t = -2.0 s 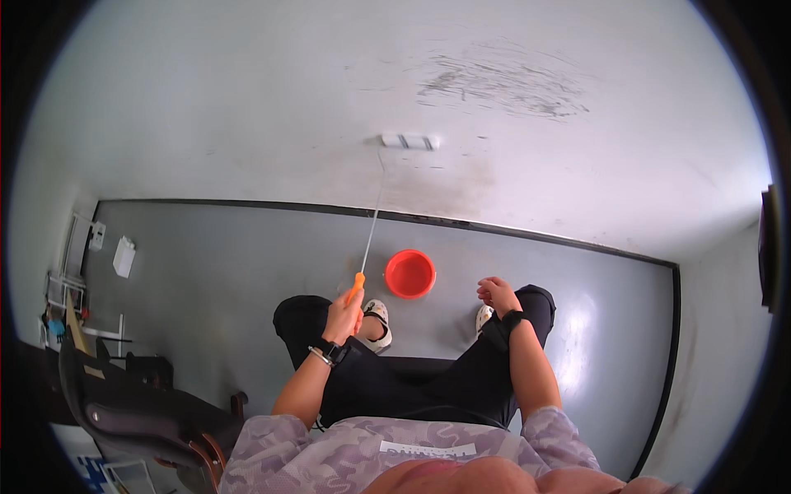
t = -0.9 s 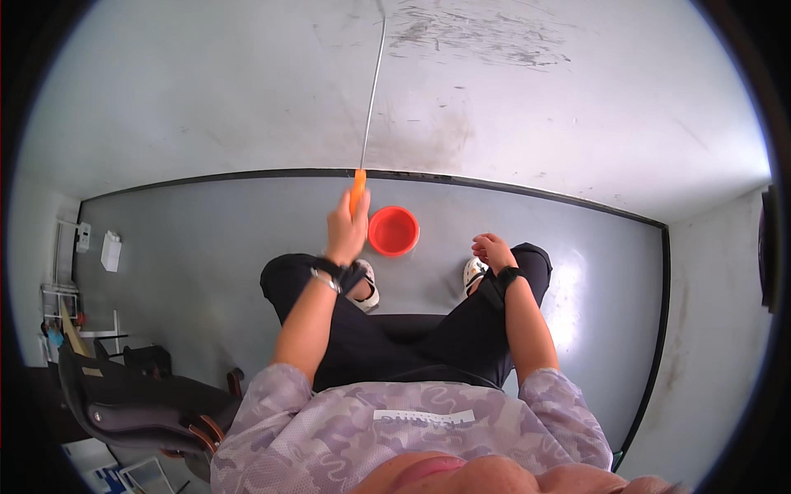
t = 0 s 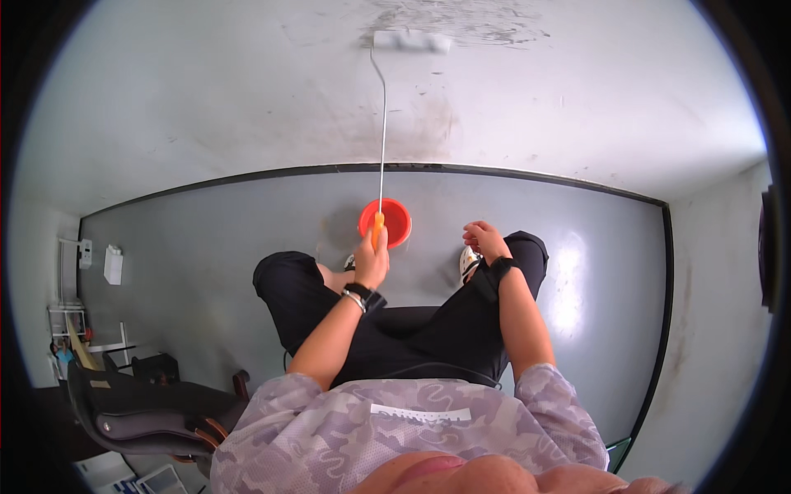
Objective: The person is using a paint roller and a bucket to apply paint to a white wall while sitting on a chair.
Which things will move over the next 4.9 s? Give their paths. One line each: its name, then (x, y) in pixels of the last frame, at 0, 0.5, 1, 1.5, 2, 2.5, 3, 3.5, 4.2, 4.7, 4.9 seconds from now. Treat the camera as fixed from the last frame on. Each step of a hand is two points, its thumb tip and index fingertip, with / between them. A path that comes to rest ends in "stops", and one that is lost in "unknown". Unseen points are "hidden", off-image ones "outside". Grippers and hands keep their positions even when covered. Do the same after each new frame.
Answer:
paint roller with orange handle: (383, 136) (405, 78) (398, 171) (453, 50) (400, 147) (462, 73) (383, 178) (365, 216) (419, 269) (404, 269) (412, 265)
left hand: (385, 229)/(388, 238) (404, 179)/(400, 185) (397, 247)/(397, 255) (421, 147)/(418, 158) (389, 232)/(390, 239) (426, 155)/(417, 168) (378, 246)/(374, 258) (385, 252)/(382, 255) (317, 233)/(325, 242) (315, 220)/(318, 224) (316, 224)/(320, 227)
right hand: (469, 227)/(466, 229) (474, 227)/(470, 230) (469, 229)/(466, 231) (468, 228)/(464, 230) (467, 226)/(464, 229) (465, 225)/(462, 228) (465, 224)/(462, 227) (457, 230)/(454, 232) (445, 282)/(436, 290) (425, 291)/(423, 297) (432, 292)/(432, 297)

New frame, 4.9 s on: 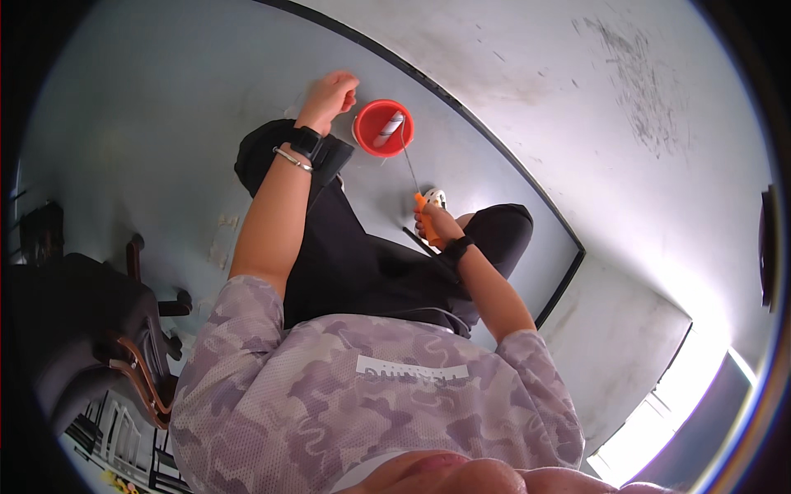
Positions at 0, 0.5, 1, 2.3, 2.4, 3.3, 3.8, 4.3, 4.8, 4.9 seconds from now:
paint roller with orange handle: (412, 170) (436, 184) (445, 196) (446, 176) (449, 170) (532, 165) (572, 178) (536, 167) (519, 156) (515, 154)
left hand: (358, 80)/(357, 85) (318, 86)/(318, 88) (332, 108)/(334, 109) (324, 117)/(327, 115) (315, 119)/(318, 117) (282, 114)/(283, 109) (284, 113)/(284, 106) (284, 113)/(284, 109) (292, 105)/(290, 103) (290, 105)/(288, 103)
right hand: (422, 207)/(416, 211) (453, 225)/(442, 227) (451, 222)/(439, 221) (441, 207)/(436, 209) (444, 206)/(442, 208) (531, 194)/(531, 197) (572, 233)/(568, 226) (541, 199)/(539, 198) (521, 173)/(522, 175) (517, 171)/(517, 173)

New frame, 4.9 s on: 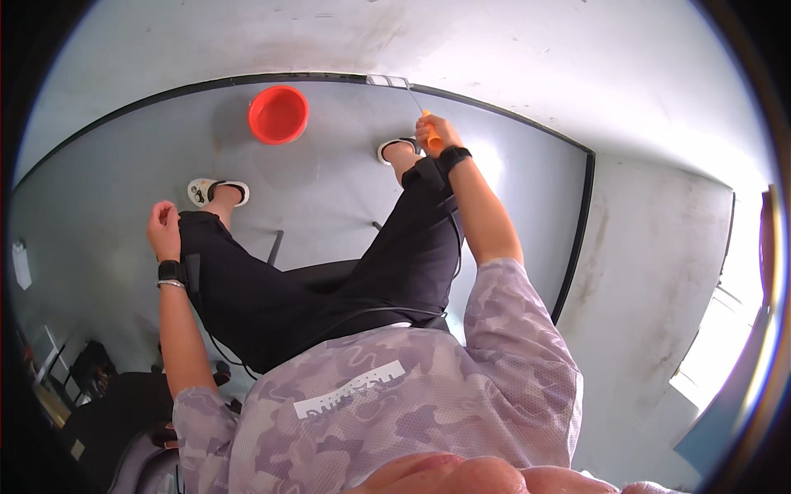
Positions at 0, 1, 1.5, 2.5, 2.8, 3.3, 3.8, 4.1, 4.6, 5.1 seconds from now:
paint roller with orange handle: (417, 103) (479, 111) (474, 113) (513, 122) (457, 113) (437, 110) (479, 114) (486, 120) (417, 99) (365, 96)
right hand: (429, 119)/(431, 122) (488, 137)/(489, 139) (460, 134)/(462, 137) (495, 128)/(500, 131) (461, 134)/(466, 137) (426, 136)/(424, 139) (457, 131)/(459, 133) (482, 134)/(487, 138) (435, 121)/(439, 122) (367, 108)/(374, 109)

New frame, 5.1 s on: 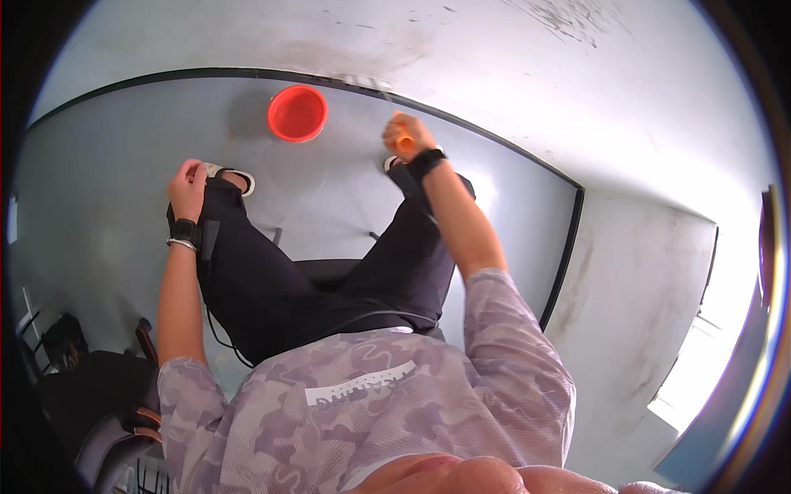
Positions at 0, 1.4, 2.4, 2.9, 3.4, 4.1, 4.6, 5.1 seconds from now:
paint roller with orange handle: (393, 106) (324, 194) (374, 162) (475, 117) (426, 104) (396, 95) (369, 87) (375, 47)
left hand: (201, 165)/(201, 166) (186, 185)/(185, 185) (185, 182)/(184, 183) (185, 182)/(183, 183) (186, 184)/(184, 186) (190, 181)/(188, 182) (190, 180)/(188, 181) (190, 188)/(187, 190)
right hand: (393, 117)/(399, 120) (340, 190)/(345, 191) (404, 187)/(407, 193) (511, 183)/(510, 183) (458, 135)/(460, 136) (420, 117)/(423, 118) (399, 105)/(401, 106) (464, 78)/(442, 80)

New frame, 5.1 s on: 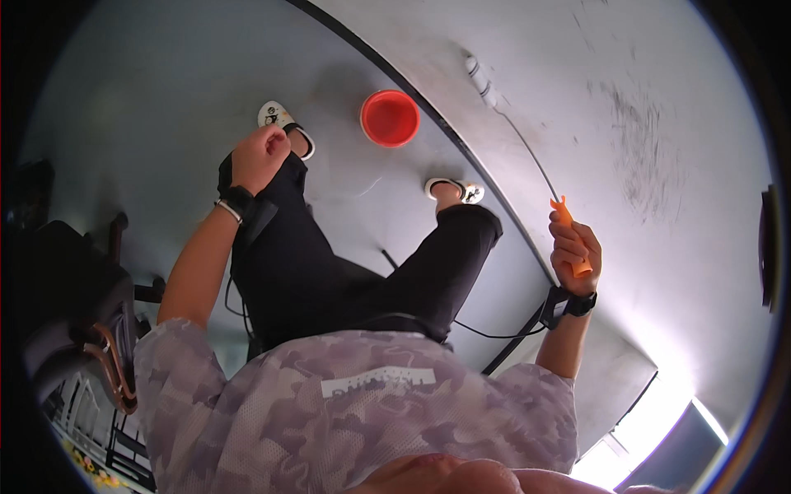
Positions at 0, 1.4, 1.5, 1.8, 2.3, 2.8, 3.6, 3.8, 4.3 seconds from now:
paint roller with orange handle: (530, 153) (322, 181) (321, 181) (319, 172) (325, 158) (292, 106) (359, 46) (362, 62) (333, 33)
left hand: (287, 140)/(282, 138) (290, 221)/(284, 223) (289, 219)/(283, 221) (283, 206)/(279, 207) (288, 191)/(279, 186) (233, 195)/(227, 173) (289, 118)/(289, 107) (309, 116)/(309, 108) (258, 112)/(257, 92)
right hand: (570, 220)/(558, 212) (502, 200)/(484, 183) (502, 199)/(484, 182) (500, 196)/(479, 180) (497, 191)/(476, 176) stops

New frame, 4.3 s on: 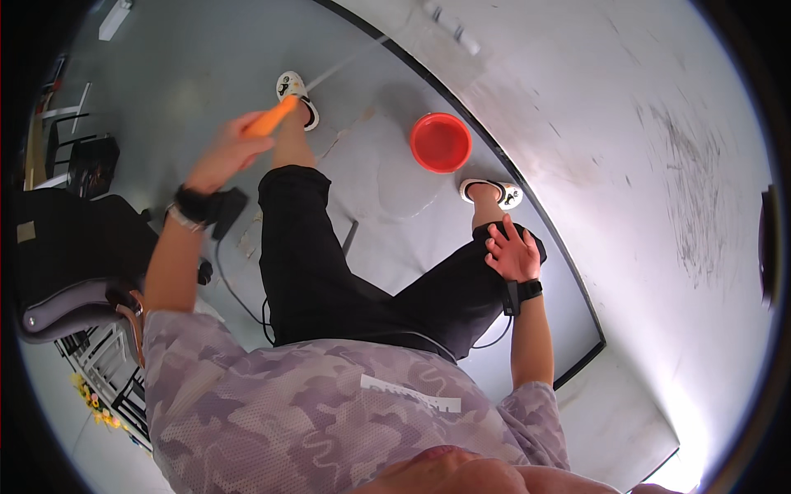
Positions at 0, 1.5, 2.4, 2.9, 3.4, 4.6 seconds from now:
paint roller with orange handle: (349, 59) (288, 37) (270, 6) outside outside (375, 201)
left hand: (274, 140)/(278, 119) (242, 98)/(244, 80) (249, 39)/(245, 45) (170, 33)/(182, 14) (158, 31)/(171, 11) (370, 184)/(360, 186)
right hand: (528, 232)/(505, 217) (340, 263)/(340, 282) (332, 188)/(333, 189) (469, 297)/(462, 278) (466, 305)/(466, 287) (450, 322)/(449, 312)

